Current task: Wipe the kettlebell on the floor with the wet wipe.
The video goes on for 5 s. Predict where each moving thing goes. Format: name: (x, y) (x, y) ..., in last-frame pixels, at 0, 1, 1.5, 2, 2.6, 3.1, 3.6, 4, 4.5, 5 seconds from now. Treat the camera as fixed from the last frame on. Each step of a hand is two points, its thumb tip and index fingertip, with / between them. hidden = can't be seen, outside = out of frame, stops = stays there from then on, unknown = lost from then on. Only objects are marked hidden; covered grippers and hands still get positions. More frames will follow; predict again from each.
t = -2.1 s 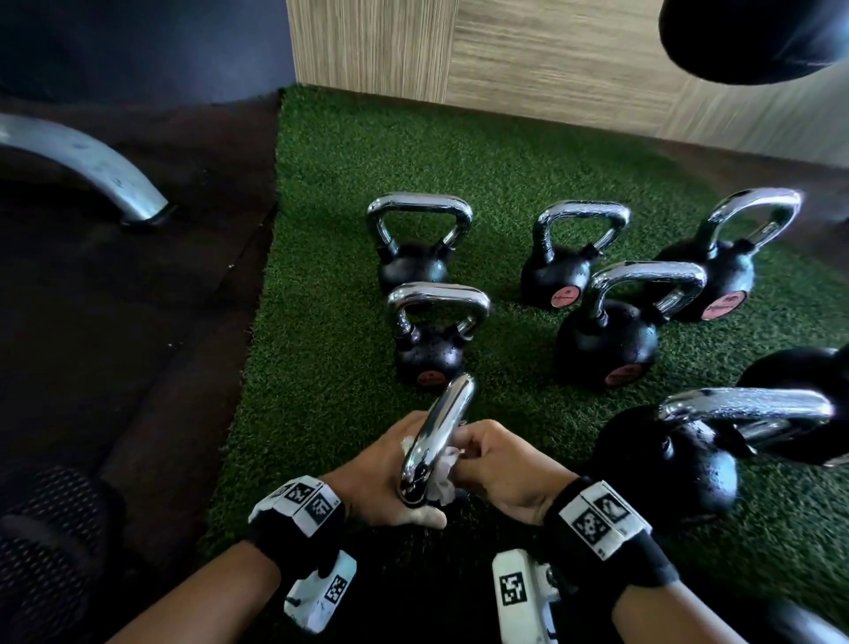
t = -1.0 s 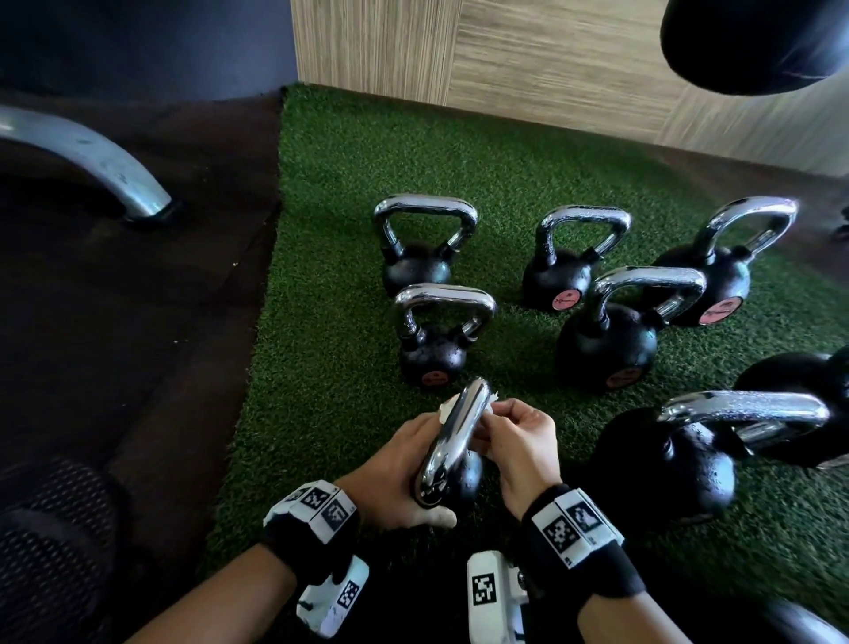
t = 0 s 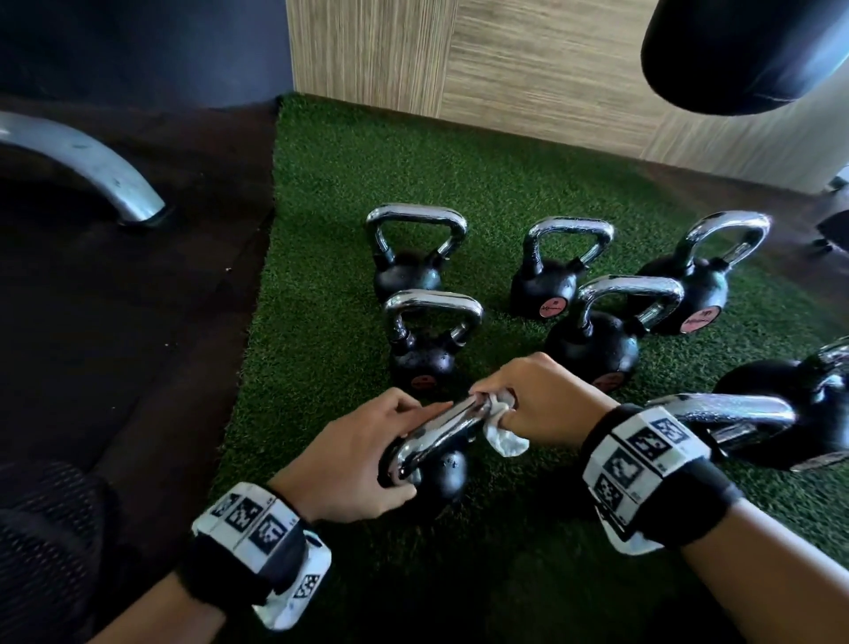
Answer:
white wet wipe: (501, 428) (523, 307) (457, 282) (441, 293) (469, 304) (480, 307) (477, 339) (495, 299) (432, 254) (446, 292)
black kettlebell with chrome handle: (428, 343) (428, 343) (427, 337) (418, 336) (426, 330) (427, 326) (423, 310) (425, 305) (425, 305) (454, 353)
left hand: (420, 491)/(450, 402) (388, 381)/(372, 334) (427, 359)/(409, 351) (428, 357)/(418, 351) (428, 359)/(423, 343) (427, 360)/(421, 344) (429, 357)/(430, 326) (392, 307)/(407, 287) (427, 235)/(439, 241) (444, 287)/(451, 289)
right hand: (509, 415)/(486, 418) (532, 307)/(507, 302) (462, 280)/(445, 265) (439, 284)/(428, 290) (485, 299)/(460, 290) (488, 301)/(474, 292) (481, 345)/(471, 332) (502, 310)/(494, 286) (433, 251)/(456, 234) (445, 354)/(448, 331)

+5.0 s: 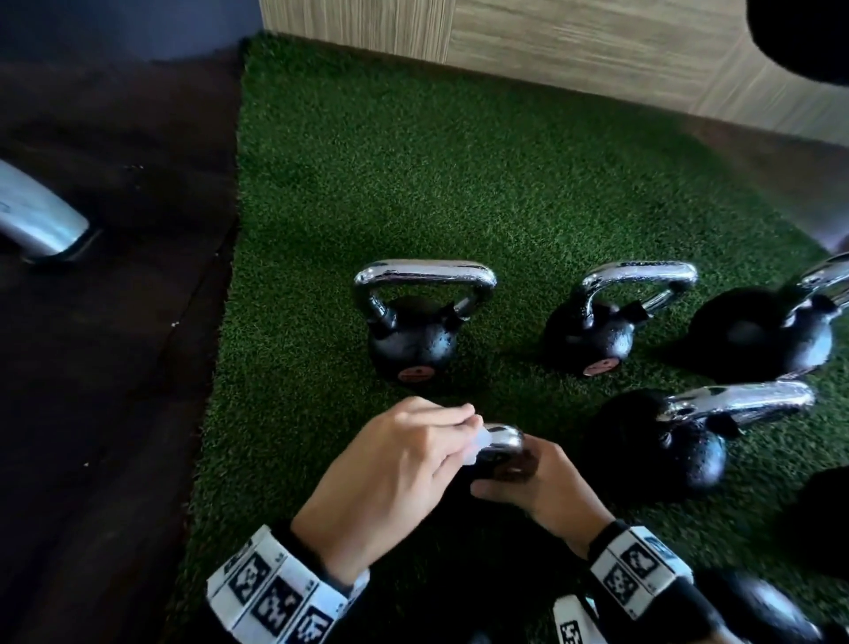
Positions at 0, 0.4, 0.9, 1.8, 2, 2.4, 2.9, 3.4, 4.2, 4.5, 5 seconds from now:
white wet wipe: (476, 444) (427, 440) (390, 449) (431, 404) (439, 403) (437, 388) (442, 400) (438, 476) (412, 430) (422, 397) (473, 393)
black kettlebell with chrome handle: (478, 465) (457, 465) (448, 469) (446, 450) (449, 448) (446, 445) (445, 443) (447, 443) (439, 448) stops
left hand: (474, 444)/(482, 429) (405, 455)/(432, 403) (377, 463)/(385, 417) (429, 398)/(426, 383) (438, 396)/(434, 377) (434, 388)/(435, 368) (439, 408)/(440, 380) (443, 488)/(432, 471) (407, 441)/(416, 418) (417, 403)/(419, 390) (421, 444)/(437, 392)
right hand: (470, 495)/(472, 443) (466, 481)/(471, 448) (470, 479)/(475, 450) (488, 505)/(470, 495) (479, 459)/(472, 450) (449, 453)/(443, 432) (448, 447)/(439, 426) (443, 453)/(441, 435) (494, 387)/(492, 381) (440, 410)/(434, 373) (483, 393)/(483, 379)

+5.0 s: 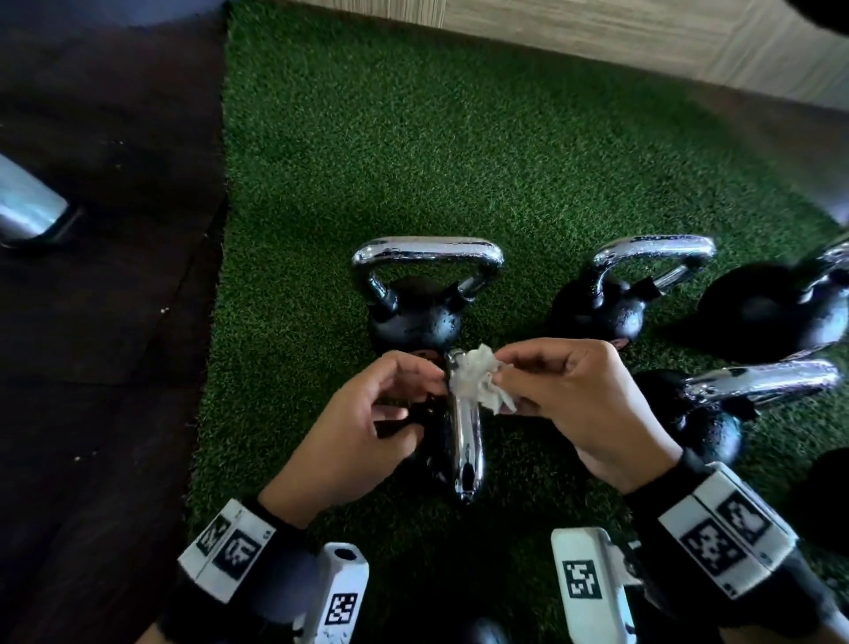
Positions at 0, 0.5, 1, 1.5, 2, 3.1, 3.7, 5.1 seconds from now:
white wet wipe: (482, 377) (475, 363) (469, 352) (454, 375) (443, 472) (468, 465) (440, 410) (507, 435)
black kettlebell with chrome handle: (451, 436) (450, 432) (448, 427) (441, 417) (427, 412) (452, 431) (454, 431) (445, 446)
left hand: (427, 431)/(443, 378) (465, 470)/(437, 381) (465, 481)/(429, 370) (455, 476)/(428, 362) (455, 482)/(425, 362) (452, 502)/(447, 373) (451, 504)/(454, 373) (432, 489)/(427, 441)
right hand: (492, 377)/(493, 362) (462, 386)/(459, 380) (465, 368)/(454, 358) (463, 388)/(460, 372) (434, 469)/(448, 453) (459, 481)/(441, 464) (459, 410)/(468, 404) (497, 432)/(480, 393)

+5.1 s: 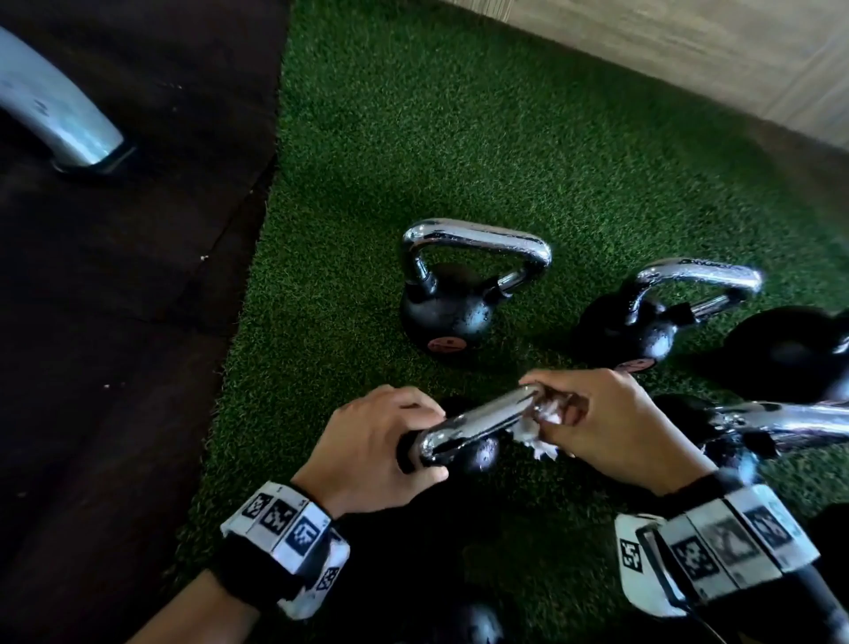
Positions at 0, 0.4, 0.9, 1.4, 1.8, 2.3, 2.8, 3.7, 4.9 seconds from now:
white wet wipe: (533, 433) (572, 451) (604, 230) (533, 231) (493, 245) (540, 253) (550, 257) (556, 282) (514, 231)
black kettlebell with chrome handle: (459, 289) (459, 289) (459, 289) (462, 294) (460, 294) (462, 295) (466, 294) (469, 295) (479, 297)
left hand: (450, 473)/(450, 427) (429, 473)/(454, 419) (392, 341)/(395, 276) (438, 328)/(436, 262) (448, 322)/(437, 263) (448, 322)/(434, 262) (449, 320)/(432, 262) (367, 226)/(380, 214) (498, 232)/(514, 235)
right hand: (522, 429)/(512, 388) (560, 449)/(535, 407) (596, 237)/(603, 202) (543, 220)/(532, 201) (492, 231)/(491, 225) (555, 242)/(543, 249) (539, 243)/(543, 247) (559, 283)/(561, 279) (484, 309)/(495, 291)

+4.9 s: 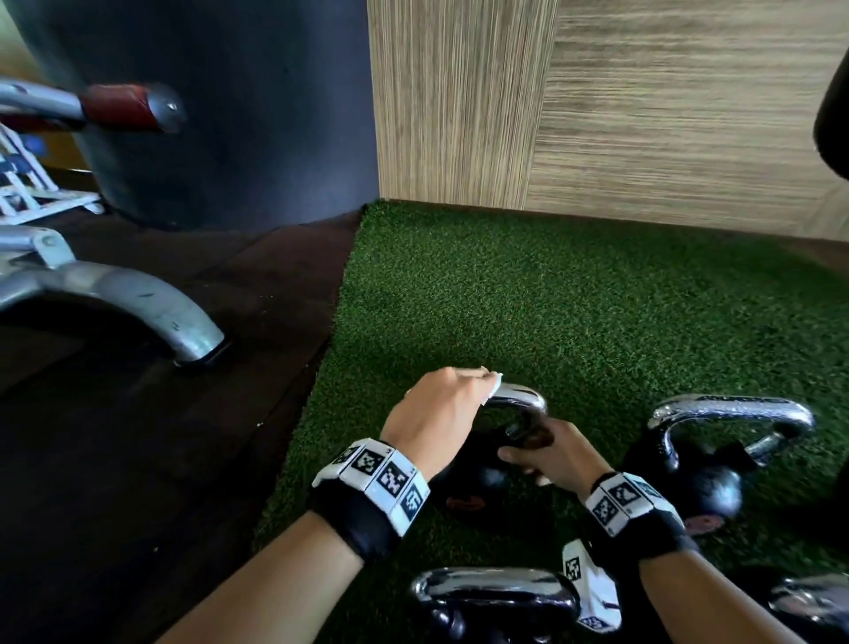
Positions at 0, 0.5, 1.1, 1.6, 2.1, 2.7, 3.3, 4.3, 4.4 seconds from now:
white wet wipe: (494, 385) (418, 387) (403, 412) (400, 447) (456, 404) (462, 390) (462, 391) (452, 487) (452, 493)
left hand: (477, 388)/(496, 388) (406, 381)/(421, 362) (393, 408)/(399, 388) (420, 422)/(412, 446) (461, 383)/(465, 394) (470, 374)/(466, 366) (474, 385)/(469, 372) (468, 482)/(462, 467) (469, 491)/(464, 475)
right hand: (497, 460)/(509, 440) (490, 456)/(504, 423) (491, 457)/(503, 425) (512, 477)/(503, 439) (492, 461)/(492, 458) (474, 450)/(473, 440) (474, 447)/(470, 431) (475, 447)/(475, 428) (477, 450)/(477, 429)

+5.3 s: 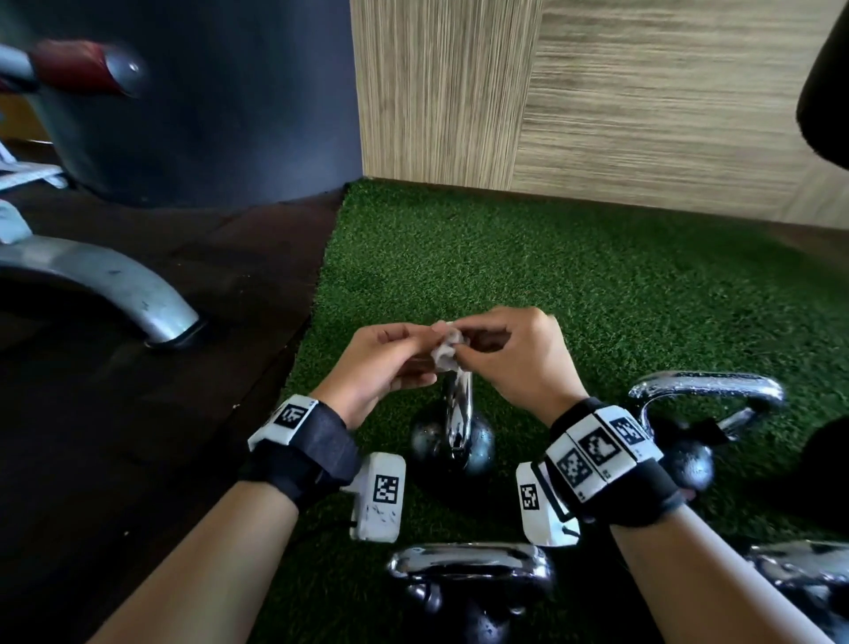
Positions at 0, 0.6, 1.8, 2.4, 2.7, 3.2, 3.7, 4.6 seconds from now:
white wet wipe: (447, 348) (477, 377) (458, 368) (430, 396) (441, 419) (455, 414) (461, 412) (445, 365)
black kettlebell with chrome handle: (454, 422) (461, 414) (451, 405) (443, 401) (441, 398) (452, 407) (456, 414) (458, 410)
left hand: (443, 332)/(449, 338) (478, 482)/(458, 384) (463, 469)/(464, 407) (456, 456)/(469, 404) (462, 461)/(459, 434) (455, 475)/(465, 418) (455, 484)/(474, 414) (457, 486)/(454, 391)
right hand: (446, 353)/(450, 325) (473, 386)/(476, 376) (463, 369)/(458, 350) (439, 400)/(448, 388) (449, 415)/(441, 406) (453, 425)/(437, 424) (450, 424)/(431, 404) (468, 372)/(479, 374)

